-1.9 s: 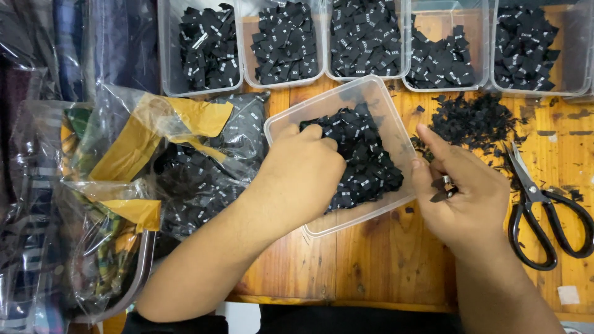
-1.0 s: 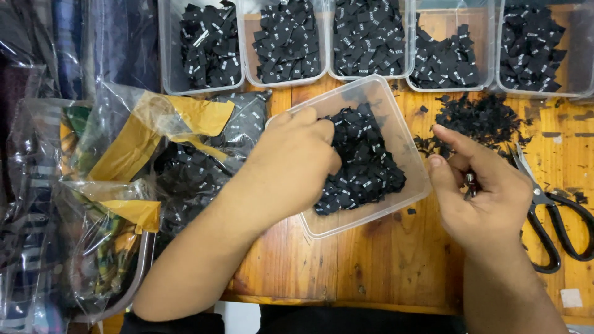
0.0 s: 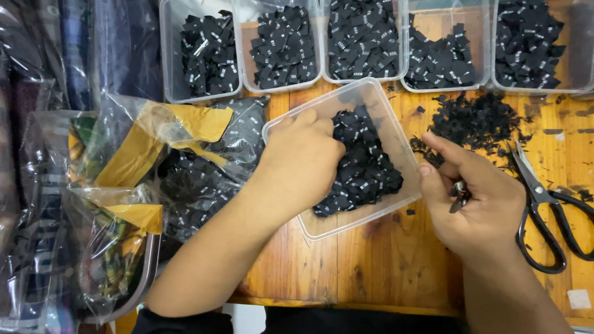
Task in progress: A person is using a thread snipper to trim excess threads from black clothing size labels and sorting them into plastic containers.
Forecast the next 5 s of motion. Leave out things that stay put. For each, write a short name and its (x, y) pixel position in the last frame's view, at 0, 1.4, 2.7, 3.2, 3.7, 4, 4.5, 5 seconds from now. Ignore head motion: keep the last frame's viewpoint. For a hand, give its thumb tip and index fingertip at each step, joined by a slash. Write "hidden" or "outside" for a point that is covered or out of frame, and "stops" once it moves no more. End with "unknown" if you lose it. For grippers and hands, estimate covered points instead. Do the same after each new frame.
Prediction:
small black thread snipper: (459, 195) (508, 155) (497, 171) (491, 184) (442, 217) (426, 215) (462, 223) (489, 184)
small black label scrap: hidden hidden hidden hidden (401, 181) (389, 173) (412, 188) hidden
left hand: (324, 160)/(329, 165) (296, 175)/(304, 192) (319, 178)/(324, 193) (357, 181)/(348, 189) (397, 173)/(394, 178) (386, 154)/(382, 160) (407, 185)/(398, 188) (376, 184)/(370, 183)
right hand: (427, 164)/(432, 135) (482, 121)/(467, 147) (459, 141)/(461, 123) (448, 155)/(452, 138) (396, 187)/(401, 190) (391, 190)/(387, 177) (409, 189)/(419, 175) (438, 150)/(448, 157)

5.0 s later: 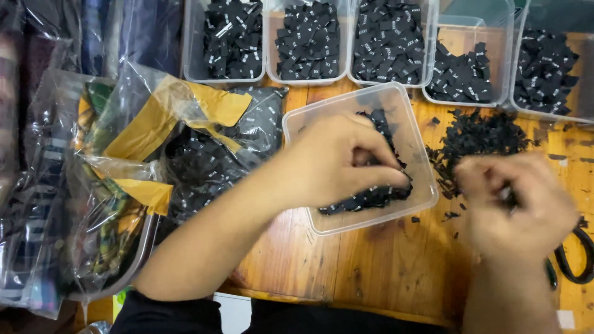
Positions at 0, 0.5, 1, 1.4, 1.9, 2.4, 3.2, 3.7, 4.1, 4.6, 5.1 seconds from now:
small black thread snipper: (509, 196) (510, 172) (508, 180) (508, 182) (465, 216) (469, 214) (487, 210) (549, 207) (492, 211) (440, 215) (445, 214)
small black label scrap: hidden hidden hidden hidden hidden (413, 185) (437, 183) (464, 185) (451, 188) hidden hidden
left hand: (406, 183)/(397, 182) (319, 178)/(323, 203) (330, 164)/(332, 181) (329, 174)/(337, 187) (358, 177)/(360, 177) (411, 191)/(410, 193) (438, 172)/(442, 163) (465, 224)/(449, 220) (450, 189)/(461, 188) (308, 166)/(325, 174) (332, 157)/(338, 163)
right hand: (461, 158)/(470, 165) (477, 150)/(480, 158) (475, 151)/(475, 143) (475, 153)/(474, 143) (420, 194)/(425, 176) (425, 190)/(426, 187) (428, 203)/(431, 197) (477, 194)/(485, 187) (435, 204)/(439, 199) (410, 198)/(411, 165) (417, 192)/(422, 165)

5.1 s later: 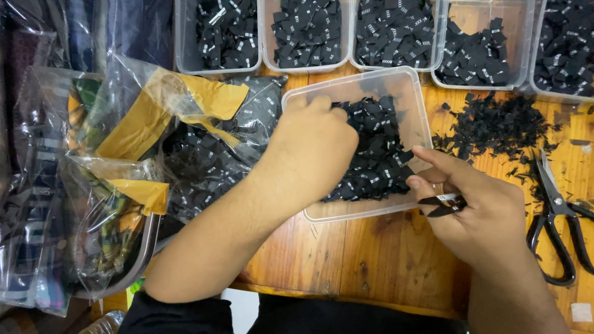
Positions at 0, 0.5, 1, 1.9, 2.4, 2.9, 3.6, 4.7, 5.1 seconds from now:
small black thread snipper: (446, 202) (450, 203) (449, 208) (453, 210) (453, 210) (456, 205) (571, 186) (446, 193) (447, 197)
clear plastic tub of black size labels: (359, 144) (361, 145) (359, 146) (356, 148) (356, 144) (356, 144) (356, 144) (349, 150) (347, 151)
left hand: (329, 146)/(335, 151) (324, 145)/(329, 153) (332, 162)/(333, 172) (355, 175)/(352, 180) (409, 174)/(404, 181) (426, 160)/(426, 163) (459, 132)/(460, 150) (324, 148)/(327, 160) (343, 157)/(340, 162)
right hand: (417, 180)/(422, 151) (420, 178)/(423, 153) (417, 182)/(418, 160) (415, 185)/(418, 165) (414, 186)/(418, 190) (417, 182)/(413, 179) (544, 141)/(553, 114) (411, 176)/(409, 152) (407, 179)/(415, 152)

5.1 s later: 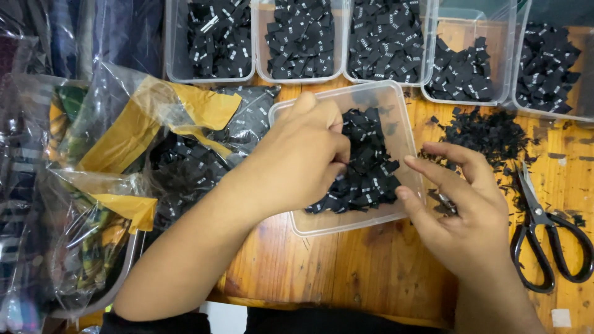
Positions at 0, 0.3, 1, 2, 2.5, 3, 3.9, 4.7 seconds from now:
small black thread snipper: (444, 203) (424, 221) (434, 212) (520, 211) (569, 222) (539, 210) (444, 195) (446, 194)
left hand: (343, 164)/(339, 169) (363, 179)/(362, 187) (389, 177)/(388, 179) (451, 143)/(441, 151) (463, 149)/(475, 155) (348, 133)/(351, 133) (316, 191)/(312, 211) (357, 175)/(357, 183)
right hand: (404, 186)/(413, 160) (369, 205)/(396, 159) (384, 197)/(400, 161) (485, 167)/(493, 145) (546, 181)/(536, 151) (503, 167)/(507, 146) (408, 187)/(407, 160) (408, 181)/(409, 161)

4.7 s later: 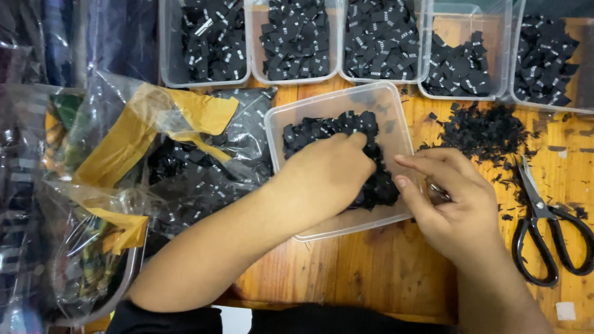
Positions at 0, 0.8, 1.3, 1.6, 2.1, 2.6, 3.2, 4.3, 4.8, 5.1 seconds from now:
small black thread snipper: (438, 191) (446, 192) (446, 194) (446, 195) (445, 194) (443, 196) (442, 197) (433, 201) (524, 194) (521, 202)
left hand: (349, 174)/(350, 182) (313, 175)/(325, 187) (309, 193)/(350, 128) (301, 128)/(310, 140) (288, 157)/(314, 163) (280, 150)/(297, 155) (293, 156)/(305, 162) (383, 155)/(382, 162) (423, 134)/(446, 137) (387, 128)/(388, 141)
right hand: (401, 179)/(401, 158) (408, 177)/(407, 160) (408, 179)/(407, 160) (407, 179)/(407, 160) (408, 177)/(405, 160) (403, 181)/(406, 160) (402, 181)/(405, 161) (391, 189)/(393, 180) (483, 150)/(483, 141) (480, 158)/(485, 141)

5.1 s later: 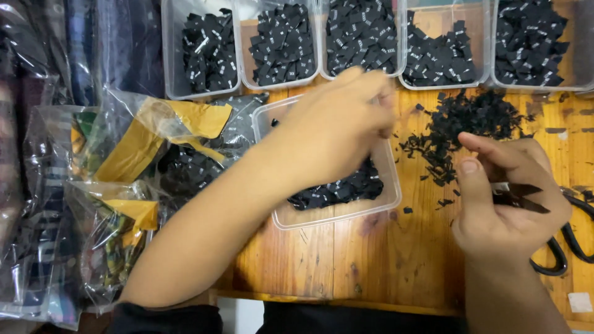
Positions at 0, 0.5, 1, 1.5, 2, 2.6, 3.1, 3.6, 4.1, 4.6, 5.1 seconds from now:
small black thread snipper: (510, 195) (489, 202) (475, 199) (398, 199) (501, 204) (499, 202) (496, 203) (485, 200) (463, 191) (554, 201) (572, 199)
left hand: (370, 129)/(372, 141) (312, 164)/(313, 172) (321, 167)/(323, 174) (352, 171)/(355, 172) (394, 119)/(415, 115) (322, 169)/(319, 149) (323, 165)/(314, 161) (322, 157)/(330, 162) (324, 148)/(326, 155) (392, 161)/(388, 159) (420, 149)/(390, 157)
right hand: (465, 152)/(471, 135) (449, 161)/(446, 150) (434, 164)/(434, 150) (353, 194)/(363, 164) (464, 173)/(471, 148) (463, 168)/(468, 145) (459, 167)/(465, 147) (448, 165)/(453, 146) (423, 163)/(430, 143) (511, 155)/(510, 140) (535, 152)/(534, 136)

